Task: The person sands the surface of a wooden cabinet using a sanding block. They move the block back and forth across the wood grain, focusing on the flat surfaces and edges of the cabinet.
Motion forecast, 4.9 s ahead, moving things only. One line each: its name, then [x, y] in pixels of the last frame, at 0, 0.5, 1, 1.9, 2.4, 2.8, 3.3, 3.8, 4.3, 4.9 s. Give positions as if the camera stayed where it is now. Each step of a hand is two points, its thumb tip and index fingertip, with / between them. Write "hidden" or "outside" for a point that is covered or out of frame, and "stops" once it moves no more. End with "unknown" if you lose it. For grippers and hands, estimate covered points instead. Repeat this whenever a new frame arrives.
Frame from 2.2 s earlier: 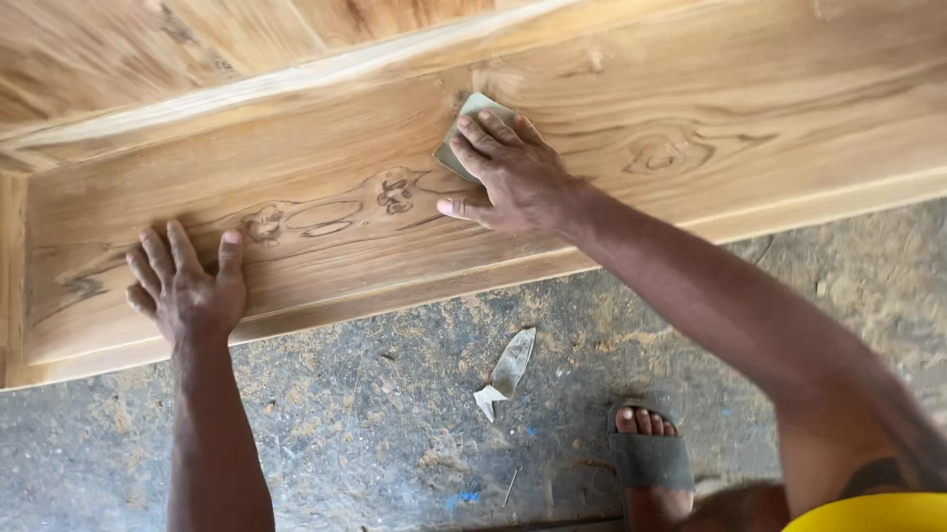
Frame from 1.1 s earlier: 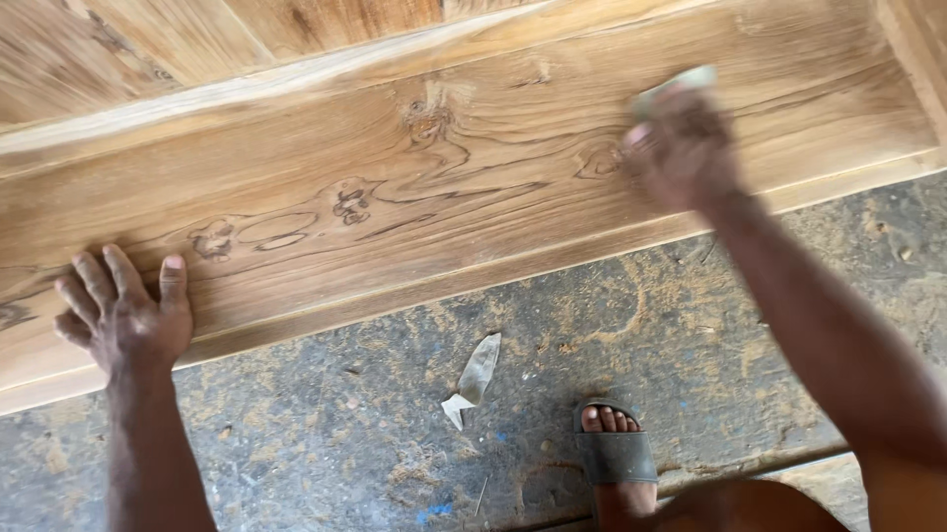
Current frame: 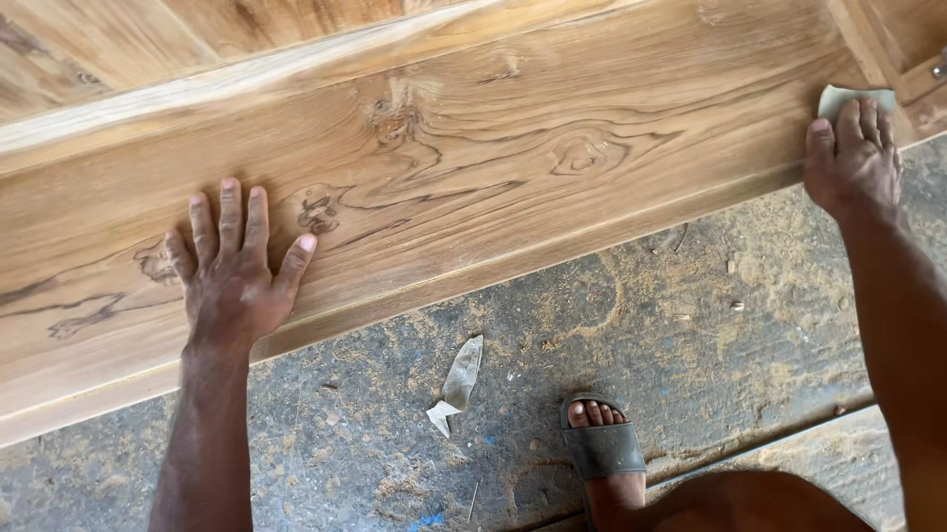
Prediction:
folded grey-green sandpaper: [855, 106] [559, 155] [644, 149] [748, 153] [720, 156] [765, 128] [752, 103] [722, 86] [697, 69] [447, 174]
left hand: [309, 248]/[258, 196] [281, 264]/[226, 216] [238, 267]/[179, 227] [238, 269]/[179, 230] [237, 272]/[177, 231] [239, 272]/[180, 229] [239, 270]/[180, 230] [238, 273]/[179, 231] [237, 264]/[174, 224] [291, 230]/[250, 197]
right hand: [823, 128]/[856, 104] [551, 210]/[527, 200] [626, 213]/[630, 150] [712, 191]/[741, 147] [692, 212]/[711, 157] [730, 173]/[740, 135] [702, 168]/[735, 109] [690, 136]/[709, 84] [685, 123]/[705, 72] [439, 257]/[440, 180]

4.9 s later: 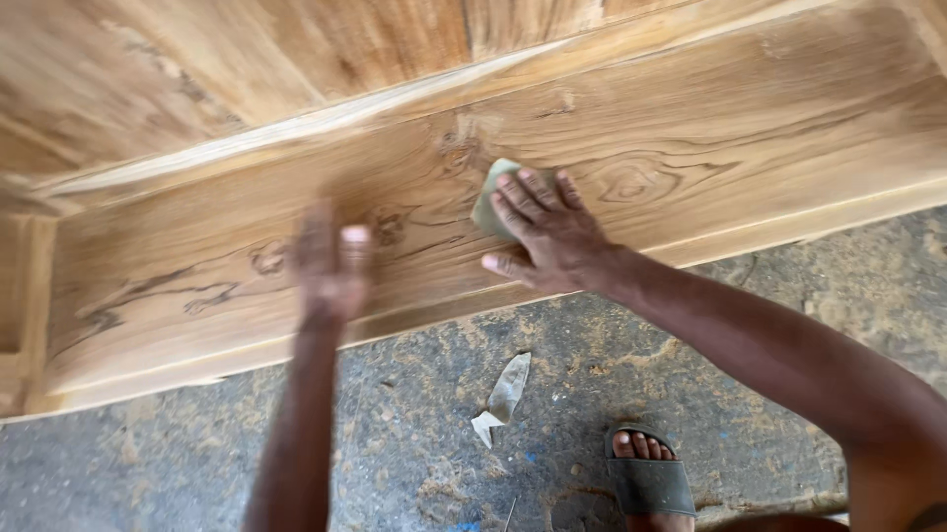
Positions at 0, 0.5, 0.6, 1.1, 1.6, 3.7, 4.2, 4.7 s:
folded grey-green sandpaper: [500, 198] [356, 256] [251, 287] [418, 283] [275, 325] [115, 381] [110, 386] [246, 355]
left hand: [364, 240]/[335, 211] [440, 301]/[410, 242] [346, 290]/[292, 266] [492, 339]/[462, 264] [366, 329]/[304, 296] [182, 383]/[144, 359] [165, 380]/[122, 355] [334, 390]/[264, 342]
right hand: [487, 272]/[494, 204] [551, 204]/[545, 164] [616, 160]/[615, 122] [510, 228]/[517, 182] [482, 240]/[494, 204] unknown

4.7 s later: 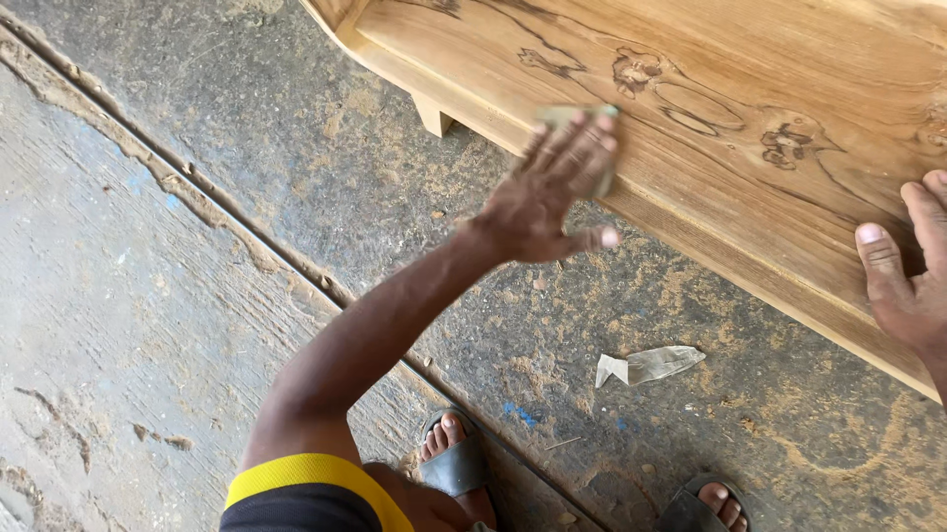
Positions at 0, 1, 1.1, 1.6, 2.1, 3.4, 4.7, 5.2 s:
folded grey-green sandpaper: [580, 145] [472, 67] [534, 94] [439, 71] [550, 119] [718, 225] [504, 131] [438, 86]
left hand: [609, 242]/[613, 148] [524, 130]/[496, 58] [574, 178]/[553, 96] [498, 125]/[463, 57] [560, 184]/[567, 115] [705, 321]/[744, 238] [516, 170]/[531, 144] [462, 119]/[460, 109]

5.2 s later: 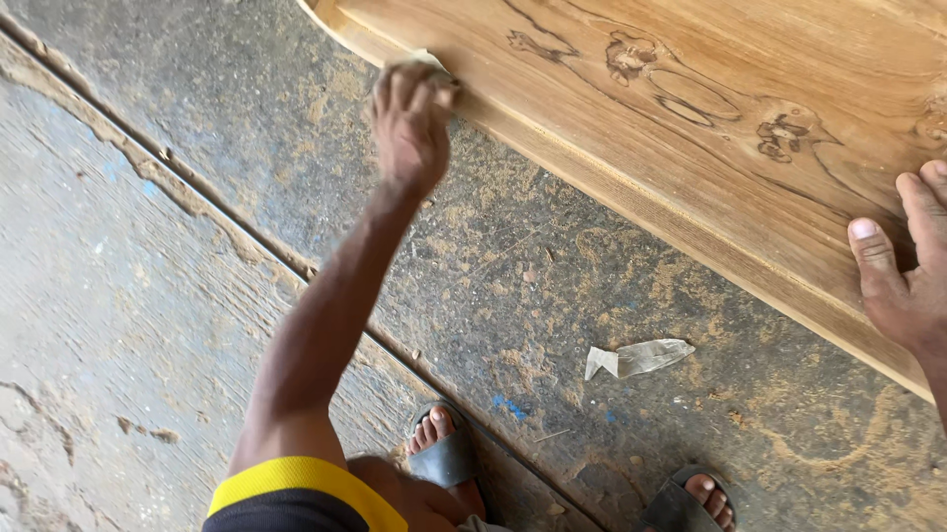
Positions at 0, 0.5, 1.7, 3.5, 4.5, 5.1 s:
folded grey-green sandpaper: [425, 69] [469, 102] [484, 100] [546, 133] [890, 273] outside
left hand: [450, 106]/[449, 95] [468, 133]/[502, 125] [495, 137]/[502, 145] [585, 164]/[601, 172] [877, 277]/[883, 264] [695, 147]/[688, 128]
right hand: [867, 232]/[909, 186] [868, 237]/[908, 189] [869, 232]/[912, 189] [863, 223]/[906, 175] [875, 304]/[884, 305] outside

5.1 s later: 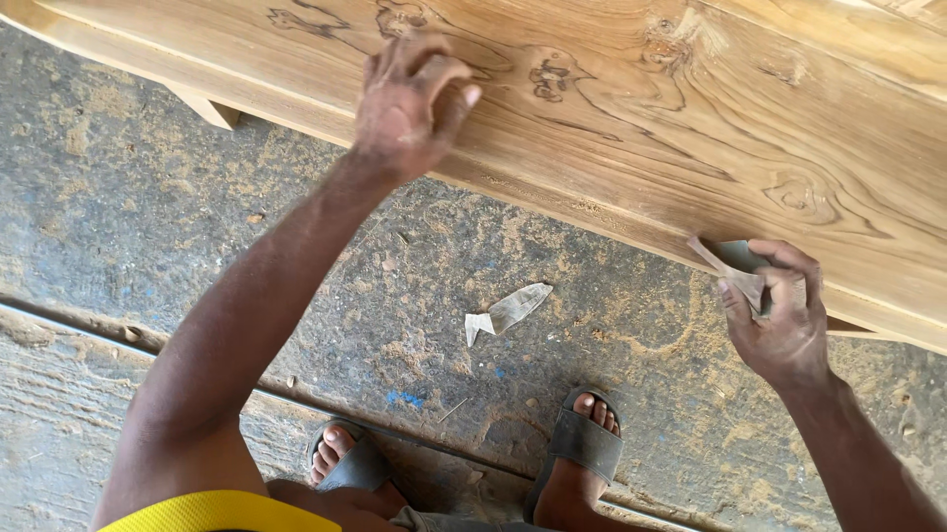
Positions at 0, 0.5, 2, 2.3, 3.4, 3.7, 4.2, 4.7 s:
folded grey-green sandpaper: [735, 269] [712, 255] [638, 234] [625, 230] [634, 222] [585, 207] [487, 166] [562, 196]
left hand: [479, 106]/[470, 90] [475, 103]/[459, 90] stops
right hand: [727, 291]/[748, 285] [710, 283]/[709, 258] [657, 259]/[639, 225] [649, 252]/[625, 228] [627, 233]/[623, 219] [593, 219]/[586, 208] [507, 185]/[502, 177] [556, 214]/[554, 199]

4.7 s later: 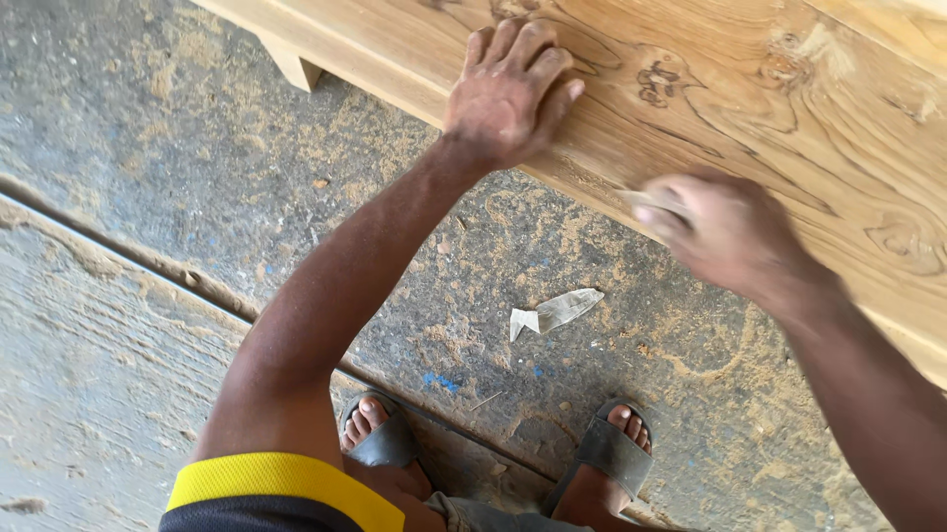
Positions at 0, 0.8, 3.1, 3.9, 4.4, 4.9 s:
folded grey-green sandpaper: [654, 204] [666, 221] hidden hidden hidden outside
right hand: [646, 222]/[643, 205] [672, 241]/[662, 223] unknown

